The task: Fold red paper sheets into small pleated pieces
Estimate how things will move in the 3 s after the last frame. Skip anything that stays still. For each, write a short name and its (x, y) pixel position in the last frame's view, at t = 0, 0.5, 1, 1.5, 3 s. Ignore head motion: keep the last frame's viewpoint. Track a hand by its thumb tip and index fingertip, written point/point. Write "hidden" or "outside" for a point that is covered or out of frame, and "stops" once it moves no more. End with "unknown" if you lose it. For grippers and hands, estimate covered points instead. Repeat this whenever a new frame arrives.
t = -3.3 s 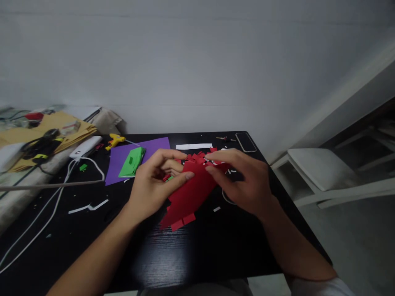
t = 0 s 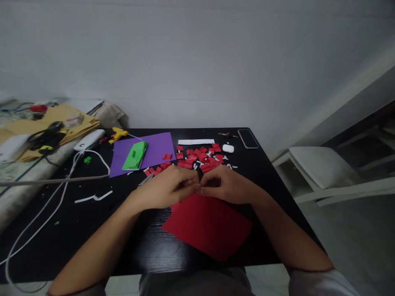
large red paper sheet: (208, 224) (197, 241) (195, 252) (184, 245) (188, 229)
folded red paper block: (188, 209) (188, 209) (188, 209) (191, 193) (206, 185)
left hand: (197, 187)/(192, 194) (168, 210)/(163, 223) (166, 219)/(161, 230) (157, 213)/(154, 223) (172, 229)/(172, 205)
right hand: (200, 192)/(201, 196) (217, 215)/(218, 221) (202, 207)/(195, 202) (196, 200)/(188, 193) (205, 224)/(199, 205)

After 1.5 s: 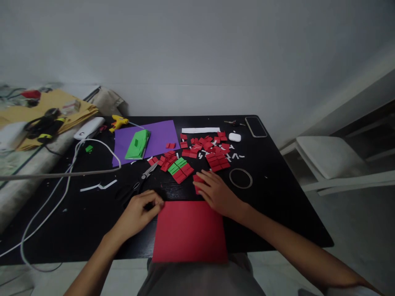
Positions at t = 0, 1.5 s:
large red paper sheet: (190, 231) (193, 217)
folded red paper block: (198, 183) (211, 174)
left hand: (163, 201)/(160, 211) (178, 216)/(176, 193)
right hand: (201, 189)/(192, 182) (210, 211)/(204, 194)

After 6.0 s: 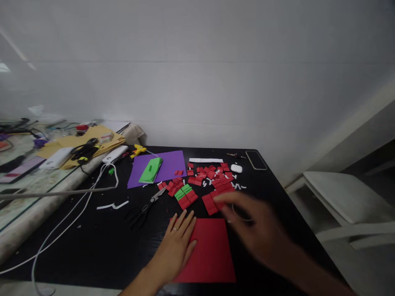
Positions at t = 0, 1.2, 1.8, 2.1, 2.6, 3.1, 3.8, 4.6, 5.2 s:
large red paper sheet: (205, 250) (203, 250) (190, 251) (192, 251) (199, 251) (199, 261) (203, 261) (196, 263) (194, 260)
left hand: (194, 240)/(200, 219) (193, 240)/(191, 219) (183, 243)/(181, 220) (183, 243)/(181, 219) (182, 244)/(179, 219) (184, 253)/(200, 229) (188, 250)/(197, 234) (200, 224)/(195, 233) (173, 223)/(166, 234)

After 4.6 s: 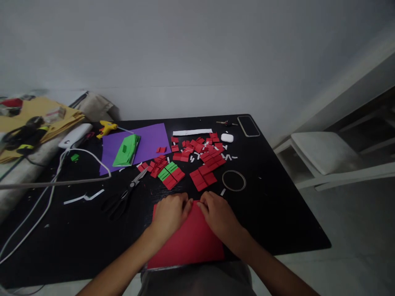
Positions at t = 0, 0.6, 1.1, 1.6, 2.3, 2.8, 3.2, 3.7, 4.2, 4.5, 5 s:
left hand: (189, 200)/(185, 209) (160, 203)/(153, 215) (163, 205)/(159, 218) (176, 211)/(171, 220) (179, 208)/(174, 217) (186, 202)/(181, 212) (172, 206)/(165, 219) (154, 209)/(144, 226) (165, 218)/(164, 216) (165, 223)/(168, 216) (166, 223)/(169, 218)
right hand: (200, 203)/(199, 206) (200, 202)/(201, 206) (193, 204)/(193, 208) (195, 200)/(197, 205) (211, 195)/(212, 202) (202, 205)/(201, 208) (201, 205)/(202, 208) (201, 205)/(202, 208) (193, 233)/(186, 225) (202, 260)/(194, 239) (200, 254)/(194, 236)

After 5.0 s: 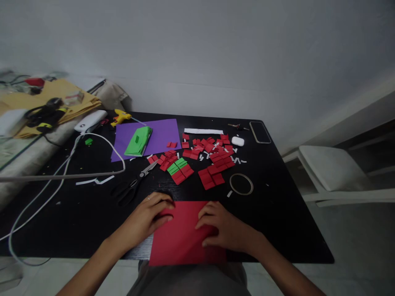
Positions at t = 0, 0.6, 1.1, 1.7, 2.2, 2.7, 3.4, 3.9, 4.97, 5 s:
large red paper sheet: (186, 233) (188, 233) (189, 233) (188, 230) (187, 231) (187, 230) (194, 225) (197, 195) (197, 191) (197, 189)
left hand: (171, 216)/(174, 212) (170, 214)/(174, 211) (170, 214)/(174, 211) (172, 213)/(175, 210) (172, 213)/(175, 210) (172, 212)/(175, 210) (143, 214)/(169, 193) (176, 182)/(179, 179) (171, 192)/(169, 181) (171, 191)/(169, 180)
right hand: (202, 251)/(197, 233) (210, 208)/(207, 199) (252, 135)/(260, 128) (208, 264)/(196, 243) (206, 260)/(196, 238) (204, 257)/(196, 240) (211, 186)/(210, 190) (244, 159)/(220, 162) (221, 192)/(223, 177) (222, 192)/(223, 177)

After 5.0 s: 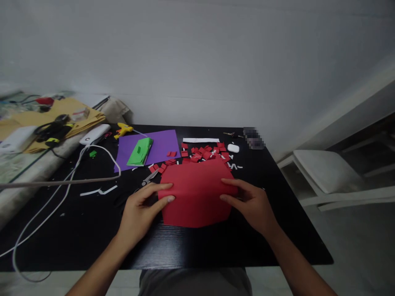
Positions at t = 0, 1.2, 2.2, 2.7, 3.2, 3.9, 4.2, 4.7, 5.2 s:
large red paper sheet: (197, 194) (188, 233) (196, 234) (193, 235) (194, 235) (197, 234) (198, 233) (195, 238) (192, 235)
left hand: (173, 197)/(170, 187) (174, 210)/(179, 207) (182, 229)/(186, 205) (181, 229)/(187, 207) (183, 228)/(183, 206) (183, 228)/(183, 207) (183, 227)/(183, 207) (197, 207)/(194, 213) (182, 204)/(178, 212)
right hand: (220, 196)/(220, 182) (198, 224)/(187, 210) (215, 222)/(209, 207) (201, 213)/(192, 208) (196, 205)/(195, 206) (212, 200)/(213, 205) (223, 199)/(225, 206) (206, 209)/(206, 214) (205, 209)/(204, 212)

